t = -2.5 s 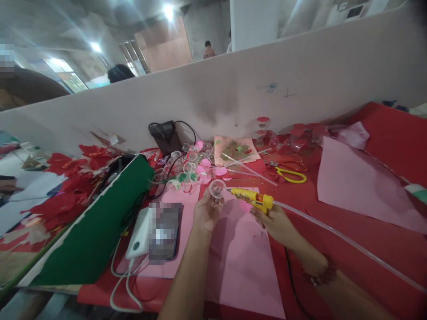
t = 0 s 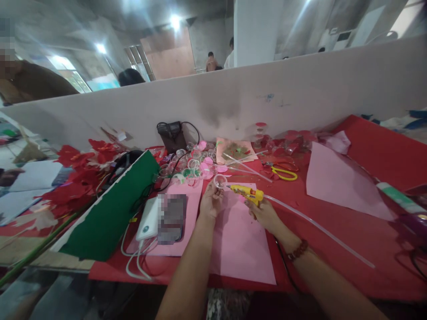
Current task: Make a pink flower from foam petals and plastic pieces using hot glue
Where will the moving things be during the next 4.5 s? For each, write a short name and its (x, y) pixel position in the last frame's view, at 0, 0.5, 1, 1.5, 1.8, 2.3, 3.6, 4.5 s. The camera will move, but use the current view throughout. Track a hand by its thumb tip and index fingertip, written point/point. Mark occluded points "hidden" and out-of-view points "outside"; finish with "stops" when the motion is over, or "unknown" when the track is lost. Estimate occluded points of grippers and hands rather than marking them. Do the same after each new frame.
yellow hot glue gun: (251, 194) (253, 193) (254, 192) (254, 192) (265, 184) (285, 176) (286, 176) (324, 197)
clear plastic cup piece: hidden (221, 183) (221, 183) (221, 183) (221, 184) (243, 192) (247, 193) (248, 193)
pink foam disc: (241, 198) (241, 198) (241, 198) (241, 198) (241, 198) (241, 198) (250, 194) (250, 194)
right hand: (245, 200)/(253, 213) (247, 199)/(254, 211) (248, 197)/(254, 211) (248, 198)/(253, 210) (263, 189)/(256, 197) (284, 176)/(276, 184) (280, 176)/(277, 184) (318, 204)/(324, 209)

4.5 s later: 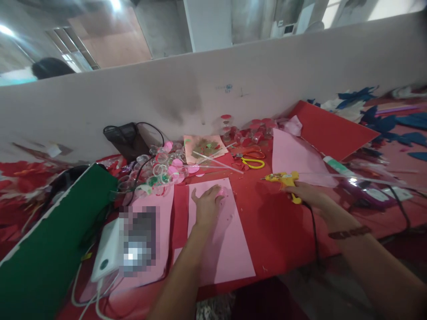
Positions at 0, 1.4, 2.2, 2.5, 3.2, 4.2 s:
clear plastic cup piece: (221, 192) (200, 190) (193, 192) (187, 196) (187, 199) (207, 178)
pink foam disc: (223, 192) (204, 183) (195, 182) (191, 188) (193, 191) (211, 174)
left hand: (222, 196)/(225, 189) (194, 188)/(195, 186) (188, 188)/(191, 191) (182, 196)/(184, 194) (182, 199)/(185, 199) (211, 177)/(208, 170)
right hand: (283, 188)/(288, 192) (208, 199)/(207, 185) (207, 195)/(209, 195) (243, 210)/(242, 203) (233, 216)/(229, 209) (234, 219)/(227, 212)

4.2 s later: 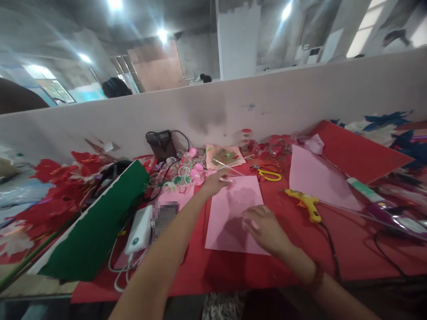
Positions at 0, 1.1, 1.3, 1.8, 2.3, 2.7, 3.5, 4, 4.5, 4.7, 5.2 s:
clear plastic cup piece: (226, 180) (217, 177) (212, 179) (216, 182) (213, 180) (209, 181) (212, 181) (221, 192) (225, 213) stops
pink foam disc: (228, 180) (217, 171) (214, 173) (216, 176) (213, 173) (211, 174) (213, 174) (222, 193) (227, 214) stops
left hand: (230, 180)/(228, 174) (212, 173)/(218, 174) (208, 173)/(210, 176) (216, 177)/(216, 181) (212, 180)/(211, 182) (214, 187)/(209, 180) (218, 186)/(213, 180) (224, 198)/(222, 188) (228, 224)/(229, 210) stops
right hand: (247, 221)/(242, 215) (230, 188)/(232, 193) (242, 181)/(243, 175) (227, 181)/(228, 180) (240, 182)/(239, 184) (252, 173)/(252, 176) (242, 185)/(239, 184) (250, 223)/(244, 225) (252, 233)/(246, 236) (252, 234)/(245, 235) (255, 233)/(250, 235)

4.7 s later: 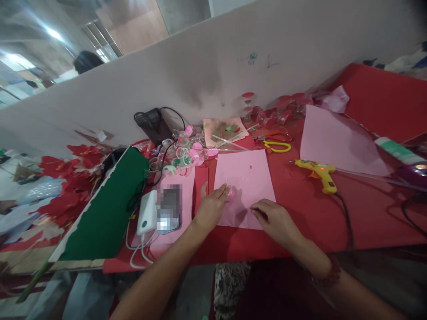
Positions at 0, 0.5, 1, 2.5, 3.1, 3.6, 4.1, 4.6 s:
clear plastic cup piece: (229, 192) (229, 195) (223, 180) (226, 173) (227, 175) (228, 171) (227, 170) (230, 173)
pink foam disc: (231, 192) (230, 195) (227, 178) (233, 171) (229, 170) (229, 167) (229, 168) (231, 172)
left hand: (229, 202)/(231, 189) (229, 202)/(232, 192) (228, 184)/(225, 172) (230, 173)/(229, 165) (219, 166)/(229, 171) (230, 172)/(228, 170) (225, 169)/(225, 170) (230, 171)/(229, 171)
right hand: (256, 211)/(250, 212) (260, 210)/(254, 212) (241, 183)/(238, 175) (232, 183)/(234, 157) (237, 171)/(233, 169) (241, 166)/(238, 164) (241, 167)/(237, 165) (239, 170)/(237, 173)

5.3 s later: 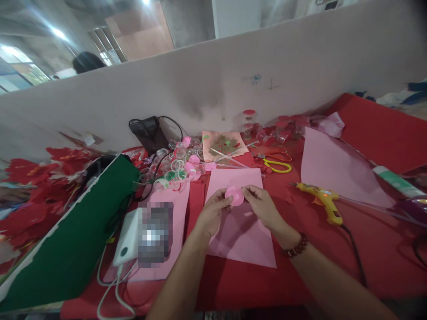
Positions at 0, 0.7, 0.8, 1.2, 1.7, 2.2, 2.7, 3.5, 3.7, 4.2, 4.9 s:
clear plastic cup piece: (233, 197) (231, 196) (233, 196) (229, 192) (227, 191) (237, 189) (260, 175) (233, 194) (234, 196) (232, 194) (231, 193)
pink foam disc: (234, 196) (233, 194) (234, 194) (230, 190) (227, 189) (240, 188) (257, 177) (233, 189) (235, 193) (233, 191) (234, 189)
left hand: (233, 196)/(232, 192) (234, 199)/(230, 191) (236, 201)/(231, 191) (228, 194)/(222, 192) (226, 191)/(221, 192) (225, 190)/(227, 197) (230, 191)/(234, 177) (232, 194)/(230, 181) (237, 202)/(232, 190) (233, 195)/(230, 185) (224, 189)/(227, 184)
right hand: (242, 189)/(242, 197) (241, 190)/(241, 197) (241, 190)/(244, 197) (248, 184)/(249, 187) (243, 189)/(245, 198) (239, 196)/(239, 179) (259, 179)/(262, 169) (241, 194)/(237, 188) (242, 192)/(241, 195) (242, 190)/(242, 196) (241, 191)/(239, 191)

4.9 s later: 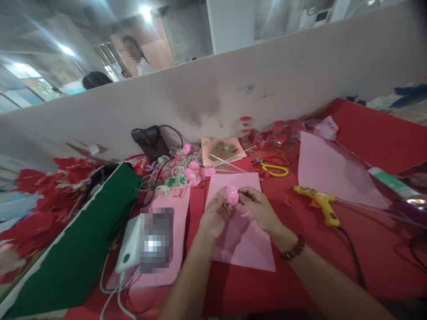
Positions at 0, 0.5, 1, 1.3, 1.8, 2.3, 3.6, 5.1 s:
yellow hot glue gun: (322, 200) (322, 200) (322, 200) (322, 200) (322, 200) (322, 200) (322, 200) (313, 184)
clear plastic cup piece: (229, 197) (226, 198) (229, 197) (230, 196) (230, 199) (207, 193) (204, 196) (210, 195)
pink foam disc: (232, 194) (232, 195) (232, 192) (231, 194) (231, 197) (207, 190) (205, 192) (210, 192)
left hand: (222, 194)/(225, 189) (220, 193)/(228, 187) (224, 195)/(229, 191) (231, 199)/(229, 190) (229, 196)/(229, 188) (200, 188)/(200, 185) (200, 191)/(201, 187) (205, 189)/(208, 183)
right hand: (239, 195)/(237, 195) (235, 204)/(236, 195) (240, 195)/(239, 198) (241, 193)/(240, 200) (239, 194)/(241, 203) (245, 191)/(245, 198) (256, 216)/(254, 208) (294, 197)/(301, 194)

